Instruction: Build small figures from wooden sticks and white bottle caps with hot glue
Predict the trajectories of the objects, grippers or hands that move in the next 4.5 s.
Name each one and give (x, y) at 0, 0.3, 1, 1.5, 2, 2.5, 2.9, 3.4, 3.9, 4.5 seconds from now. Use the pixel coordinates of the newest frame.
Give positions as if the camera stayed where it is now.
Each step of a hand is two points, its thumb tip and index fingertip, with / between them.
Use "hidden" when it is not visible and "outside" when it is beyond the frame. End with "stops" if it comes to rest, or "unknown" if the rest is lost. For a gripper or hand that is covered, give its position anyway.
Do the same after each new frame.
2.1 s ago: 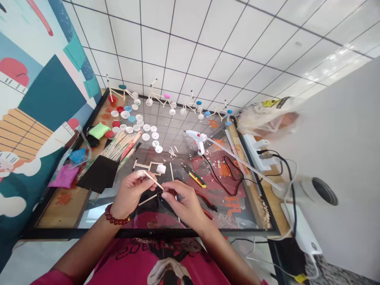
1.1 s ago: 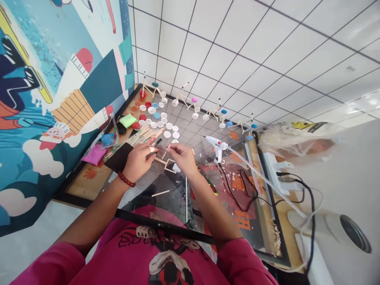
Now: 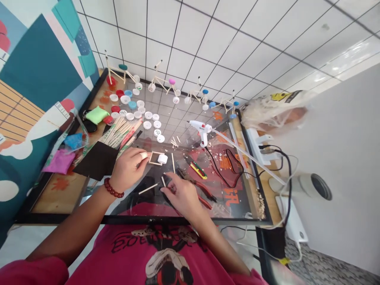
short wooden stick: (164, 181) (167, 186) (158, 186) (158, 177) (163, 177) (171, 173) (183, 184) (183, 188) (175, 172) (173, 176)
long wooden stick: (174, 169) (174, 169) (174, 169) (173, 178) (171, 186) (173, 200) (184, 204) (191, 169) (177, 150) (180, 154)
left hand: (147, 158)/(152, 157) (144, 159)/(148, 157) (162, 179)/(161, 180) (162, 170)/(161, 168) (167, 167)/(166, 166) (184, 169)/(180, 168) (200, 177)/(195, 175) (188, 177)/(194, 172) (182, 162)/(182, 158) (187, 166)/(183, 165)
right hand: (165, 188)/(165, 176) (178, 192)/(181, 194) (168, 197)/(173, 196) (180, 194)/(182, 197) (182, 209)/(183, 219) (186, 183)/(183, 180) (190, 166)/(191, 172) (185, 208)/(185, 213) (177, 189)/(183, 180) (181, 200)/(183, 164)

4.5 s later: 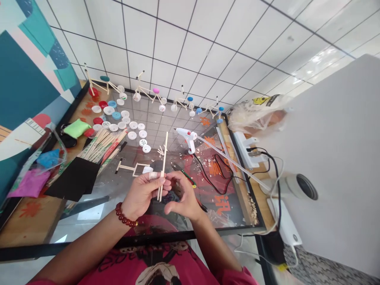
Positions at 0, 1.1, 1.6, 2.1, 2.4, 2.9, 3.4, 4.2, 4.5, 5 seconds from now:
short wooden stick: (159, 188) (167, 200) (163, 188) (147, 173) (153, 181) (158, 189) (159, 190) (158, 187) (157, 188) (161, 196)
long wooden stick: (164, 166) (179, 178) (168, 168) (150, 151) (159, 159) (166, 170) (167, 173) (157, 165) (159, 167) (168, 176)
red-handled pliers: hidden hidden hidden hidden (181, 194) (189, 197) (190, 199) (179, 182) (180, 189) (184, 194)
left hand: (171, 180)/(167, 177) (181, 193)/(177, 193) (172, 181)/(170, 177) (156, 170)/(153, 164) (162, 175)/(161, 170) (168, 183)/(168, 179) (169, 185)/(168, 182) (164, 179)/(161, 175) (166, 181)/(163, 177) (173, 190)/(171, 187)
right hand: (164, 217)/(168, 177) (172, 186)/(173, 188) (161, 217)/(175, 168) (166, 206)/(176, 177) (186, 207)/(189, 203) (187, 215)/(183, 213) (192, 223)/(183, 207) (157, 197)/(170, 200) (177, 205)/(173, 203) (185, 214)/(180, 205)

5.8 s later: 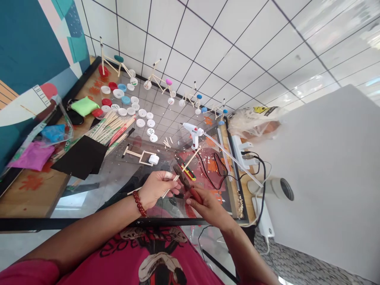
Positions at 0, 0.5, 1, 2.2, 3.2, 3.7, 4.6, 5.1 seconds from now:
short wooden stick: (169, 187) hidden hidden hidden hidden hidden hidden (159, 169)
long wooden stick: (189, 162) (191, 163) (196, 162) hidden hidden hidden (188, 193) (187, 201)
red-handled pliers: (189, 187) (187, 186) (184, 184) (179, 185) (189, 195) stops
left hand: (179, 183)/(179, 183) (180, 177)/(174, 185) (172, 175)/(169, 185) (170, 177)/(168, 188) (180, 175)/(176, 175) (180, 175)/(178, 180) (167, 153)/(169, 162) (170, 160)/(168, 162)
right hand: (186, 200)/(184, 200) (186, 197)/(188, 190) (186, 198)/(180, 189) (181, 193)/(178, 189) (217, 173)/(214, 168) (229, 133)/(227, 132) (193, 201)/(192, 198) (186, 204)/(184, 199)

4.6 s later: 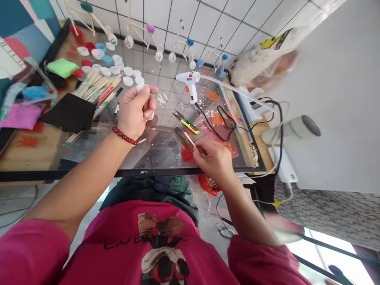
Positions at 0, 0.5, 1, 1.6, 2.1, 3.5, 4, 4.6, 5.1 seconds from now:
short wooden stick: hidden (147, 107) (135, 101) (141, 108) (149, 116) (159, 128) (160, 132) stops
short wooden stick: hidden (152, 103) (141, 97) (147, 110) (152, 116) (161, 127) (165, 124) (163, 123) (167, 128)
left hand: (151, 80)/(155, 92) (157, 92)/(156, 96) (142, 89)/(140, 90) (149, 100)/(148, 98) (161, 114)/(156, 112) (119, 93)/(118, 88) (117, 105)/(113, 107) (121, 106)/(118, 109) (109, 89)/(112, 86)
right hand: (197, 147)/(196, 146) (187, 147)/(185, 144) (116, 202)/(111, 189) (157, 110)/(156, 109) (149, 120)/(151, 120) (162, 137)/(156, 132) (166, 131)/(165, 123) (163, 133)/(165, 135) (184, 91)/(189, 90)

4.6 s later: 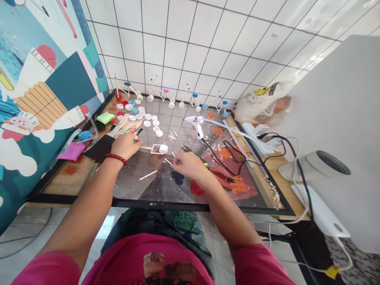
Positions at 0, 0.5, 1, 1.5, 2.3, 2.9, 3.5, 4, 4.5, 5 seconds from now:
white hot glue gun: (196, 123) (195, 122) (183, 127) (185, 133) (171, 140) (170, 139) (168, 139) (167, 139) (166, 139) (164, 139)
left hand: (141, 143)/(138, 144) (135, 132)/(137, 130) (145, 150)/(148, 139) (154, 150)/(152, 149) (147, 162)/(152, 143) (148, 163)/(150, 146) stops
right hand: (174, 166)/(175, 168) (192, 130)/(197, 129) (178, 134)/(179, 134) (184, 138)/(184, 143) (170, 143)/(175, 145) (169, 144)/(179, 145) (168, 143)/(176, 144) (167, 143)/(176, 144) (165, 144)/(174, 144) (164, 144)/(173, 144)

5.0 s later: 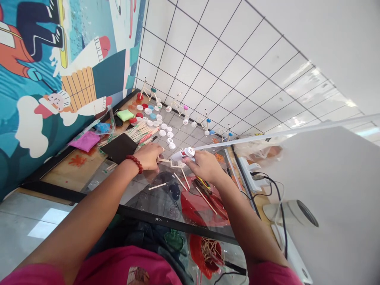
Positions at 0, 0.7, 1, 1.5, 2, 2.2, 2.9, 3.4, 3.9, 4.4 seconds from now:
short wooden stick: (185, 178) (185, 178) (185, 178) (185, 178) (185, 178) (185, 178) (185, 178) (185, 178) (184, 172) (183, 159)
white hot glue gun: (185, 154) (185, 154) (186, 155) (186, 155) (186, 155) (189, 156) (211, 142) (198, 139) (203, 140) (203, 140)
left hand: (158, 172)/(162, 157) (158, 172)/(163, 157) (158, 172)/(161, 158) (158, 171)/(161, 158) (157, 172)/(161, 158) (158, 172)/(162, 157) (158, 169)/(165, 146) (162, 166)/(165, 145) (164, 165)/(166, 145) (180, 155)/(178, 150)
right hand: (183, 159)/(188, 160) (183, 159)/(189, 161) (184, 159)/(190, 161) (184, 159)/(190, 161) (185, 160)/(190, 161) (188, 159)/(190, 161) (204, 146)/(204, 145) (194, 146)/(196, 142) (184, 179)/(185, 178) (185, 167)/(184, 170)

